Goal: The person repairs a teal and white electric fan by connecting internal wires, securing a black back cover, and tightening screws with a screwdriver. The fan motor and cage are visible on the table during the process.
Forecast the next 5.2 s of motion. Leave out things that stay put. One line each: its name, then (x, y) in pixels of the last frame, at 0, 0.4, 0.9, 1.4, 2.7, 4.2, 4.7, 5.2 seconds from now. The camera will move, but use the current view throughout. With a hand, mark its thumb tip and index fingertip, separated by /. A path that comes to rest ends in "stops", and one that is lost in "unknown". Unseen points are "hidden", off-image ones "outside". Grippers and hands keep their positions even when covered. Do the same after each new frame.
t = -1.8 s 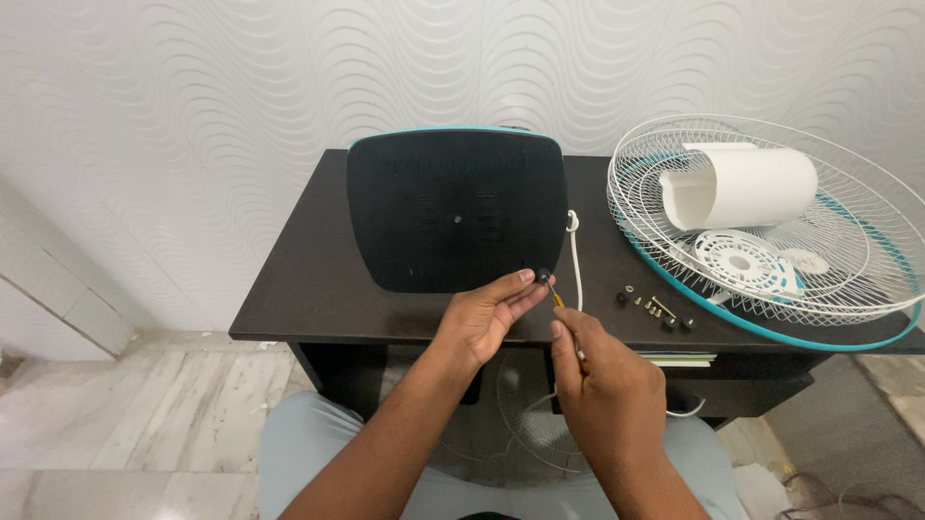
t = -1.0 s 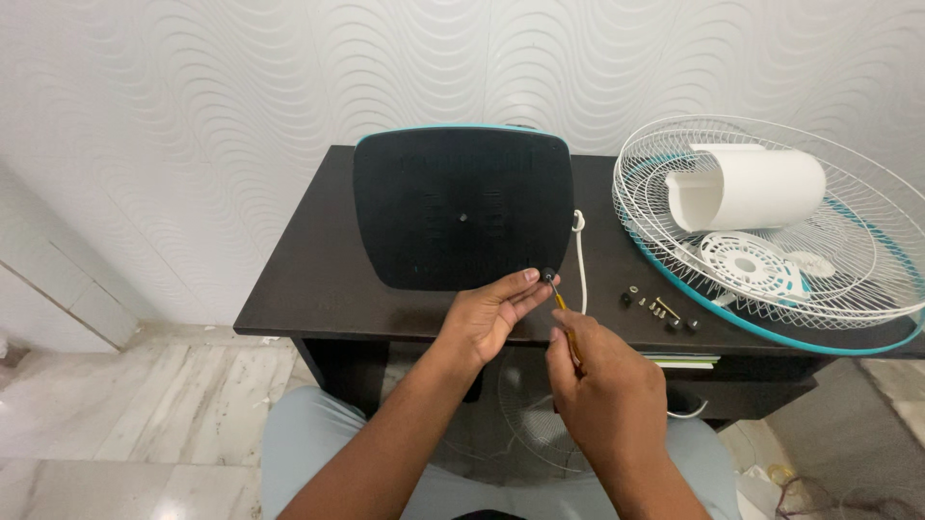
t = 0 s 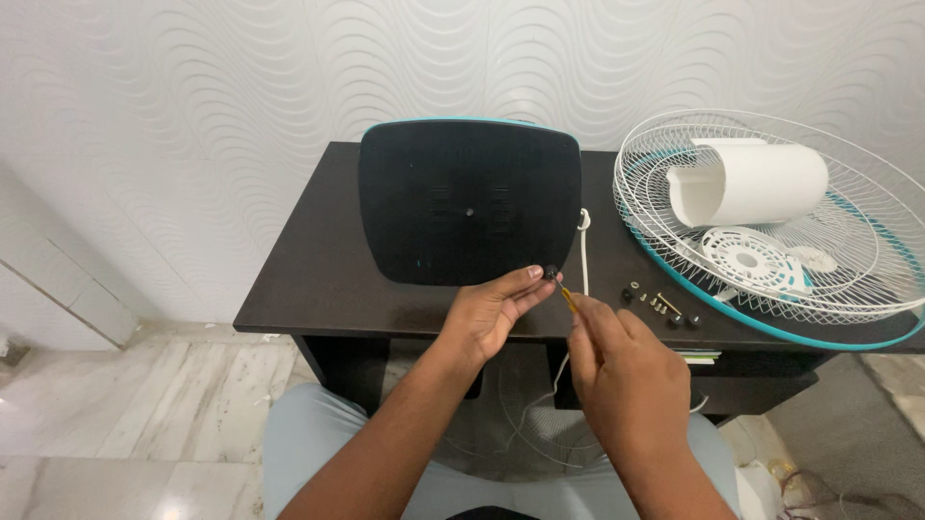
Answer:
right hand: (575, 324)/(579, 301) (577, 330)/(596, 320) (588, 314)/(607, 303) (585, 323)/(611, 328) (582, 318)/(607, 315) (583, 309)/(603, 322) (575, 315)/(587, 299) (571, 315)/(585, 300)

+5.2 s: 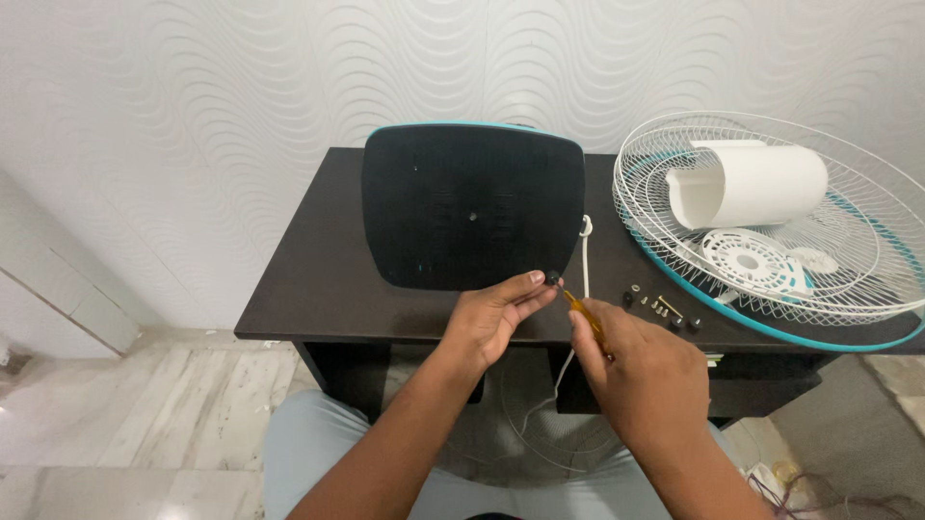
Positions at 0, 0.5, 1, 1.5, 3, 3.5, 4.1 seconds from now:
right hand: (572, 320)/(586, 305) (575, 319)/(587, 307) (581, 331)/(603, 334) (575, 319)/(596, 329) (569, 311)/(595, 334) (572, 324)/(598, 328) (578, 309)/(609, 311)

